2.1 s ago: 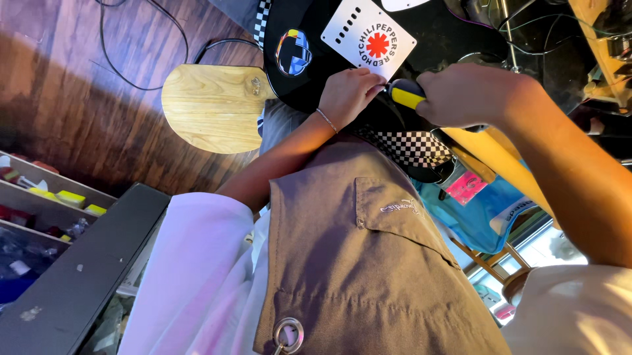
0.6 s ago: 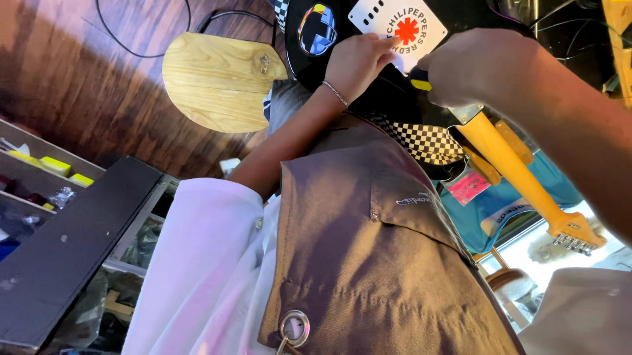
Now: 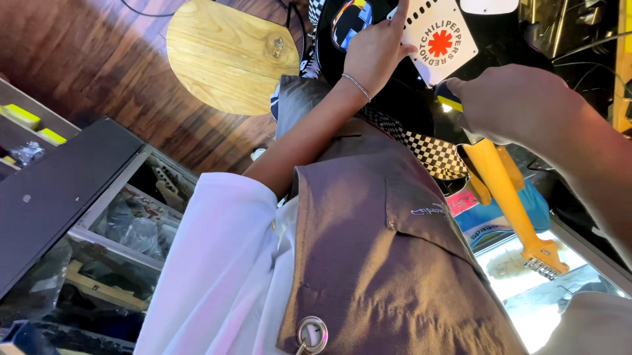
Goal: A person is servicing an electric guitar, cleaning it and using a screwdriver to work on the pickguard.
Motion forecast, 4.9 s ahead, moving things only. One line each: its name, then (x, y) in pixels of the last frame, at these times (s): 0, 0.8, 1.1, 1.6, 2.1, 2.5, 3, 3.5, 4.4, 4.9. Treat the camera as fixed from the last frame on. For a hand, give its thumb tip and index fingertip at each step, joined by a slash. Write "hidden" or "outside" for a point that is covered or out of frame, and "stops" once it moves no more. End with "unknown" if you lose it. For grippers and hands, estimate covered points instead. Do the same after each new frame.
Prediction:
yellow and black electric screwdriver: (452, 99) (446, 94) (456, 96) (517, 90) (461, 84) (494, 95) (455, 95) (458, 92) (466, 90) (525, 110)
handful of small metal screws: hidden hidden hidden (399, 59) (407, 100) (405, 100) (404, 101) (407, 100) (413, 96) hidden
left hand: (414, 50)/outside (414, 48)/outside (414, 49)/outside (412, 30)/(441, 28) (431, 70)/(445, 77) (443, 93)/(453, 90) (420, 79)/(429, 76) (426, 81)/(436, 76) (431, 83)/(447, 72) outside
right hand: (472, 108)/(449, 82) (488, 97)/(445, 78) (514, 118)/(465, 81) (471, 114)/(487, 95) (433, 101)/(465, 86) (447, 103)/(474, 93) (426, 108)/(461, 94) (430, 105)/(463, 90) (436, 102)/(470, 89) (481, 101)/(506, 105)

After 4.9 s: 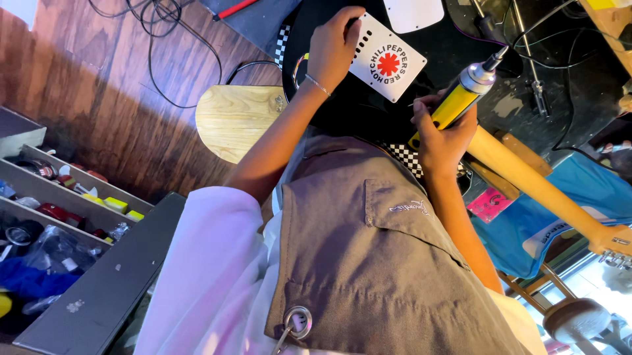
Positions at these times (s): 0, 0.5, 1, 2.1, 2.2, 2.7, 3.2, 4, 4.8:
yellow and black electric screwdriver: (457, 99) (466, 96) (464, 95) (382, 9) (383, 8) (381, 7) (384, 8) (383, 1) (398, 15)
right hand: (416, 103)/(439, 100) (424, 99)/(446, 97) (423, 98)/(444, 96) (374, 16)/outside (373, 17)/outside (372, 18)/(381, 0) (377, 20)/(387, 2) (369, 15)/outside (415, 30)/(420, 9)

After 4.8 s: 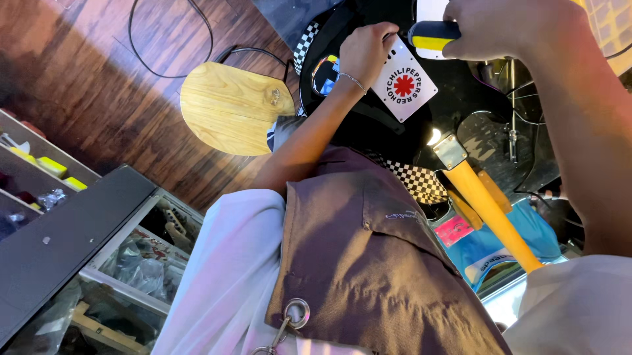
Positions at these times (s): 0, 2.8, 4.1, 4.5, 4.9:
left hand: (394, 36)/(395, 30) (398, 29)/(396, 26) (391, 37)/(393, 31) (391, 35)/(392, 40) (384, 22)/(388, 31)

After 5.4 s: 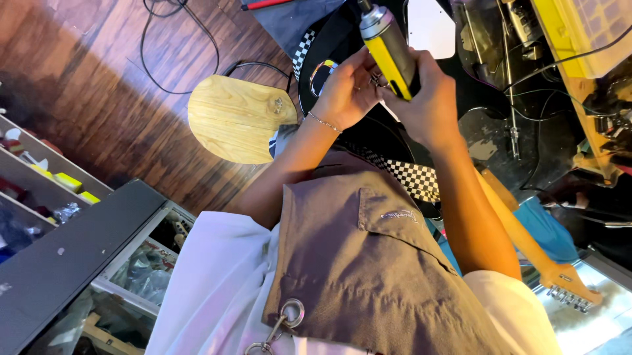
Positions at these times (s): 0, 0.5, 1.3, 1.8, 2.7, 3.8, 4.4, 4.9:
yellow and black electric screwdriver: (389, 51) (398, 58) (398, 49) (418, 44) (394, 44) (358, 34) (400, 77) (383, 74)
left hand: (369, 50)/(394, 49) (372, 59)/(388, 61) (364, 83)/(372, 78) (341, 66)/(351, 69) (368, 86)/(367, 89) (345, 78)/(354, 72) (354, 76)/(360, 73) (354, 74)/(358, 71)
right hand: (384, 92)/(403, 65) (383, 92)/(401, 69) (369, 87)/(384, 73) (381, 81)/(397, 62) (370, 83)/(382, 66) (357, 71)/(372, 52) (413, 92)/(421, 75) (397, 87)/(414, 68)

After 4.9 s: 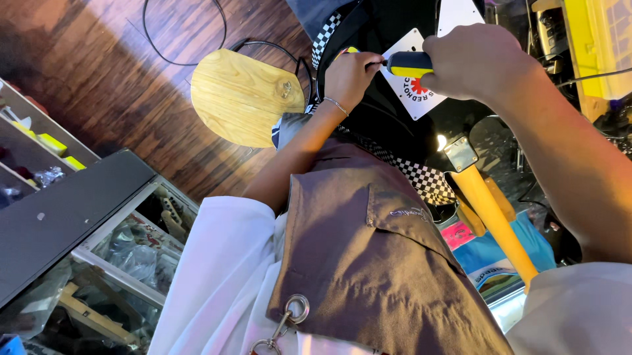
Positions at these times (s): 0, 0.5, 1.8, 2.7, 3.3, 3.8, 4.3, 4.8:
yellow and black electric screwdriver: (413, 64) (387, 62) hidden hidden (380, 61) (399, 58) (423, 64) (413, 77)
left hand: (376, 63)/(381, 60) (376, 64)/(377, 70) (375, 64)/(376, 67) (377, 67)/(381, 61) (377, 67)/(386, 63) (376, 63)/(384, 62) (385, 67)/(405, 63) (397, 82)/(403, 82)
right hand: (427, 80)/(445, 62) (432, 65)/(429, 81) (426, 61)/(419, 71) (441, 61)/(422, 78) (451, 71)/(427, 77) (467, 61)/(445, 63) (407, 103)/(427, 80) (403, 110)/(420, 86)

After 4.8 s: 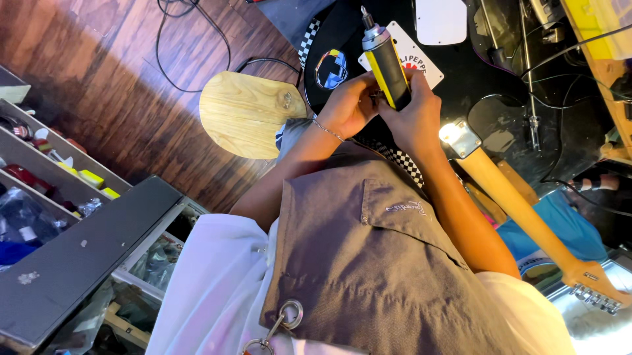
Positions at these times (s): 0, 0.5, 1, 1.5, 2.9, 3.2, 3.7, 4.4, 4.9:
yellow and black electric screwdriver: (387, 67) (423, 56) (435, 61) (437, 91) (442, 84) (428, 71) (411, 60) (438, 74) (430, 104)
left hand: (378, 76)/(384, 75) (391, 80)/(399, 75) (396, 91)/(403, 79) (396, 116)/(403, 108) (393, 90)/(396, 88) (390, 93)/(390, 92) stops
right hand: (382, 101)/(396, 75) (392, 85)/(405, 72) (400, 86)/(412, 76) (403, 121)/(417, 106) (409, 113)/(425, 103) (402, 99)/(418, 88) (394, 88)/(414, 77) (430, 104)/(445, 87) (442, 118)/(467, 117)

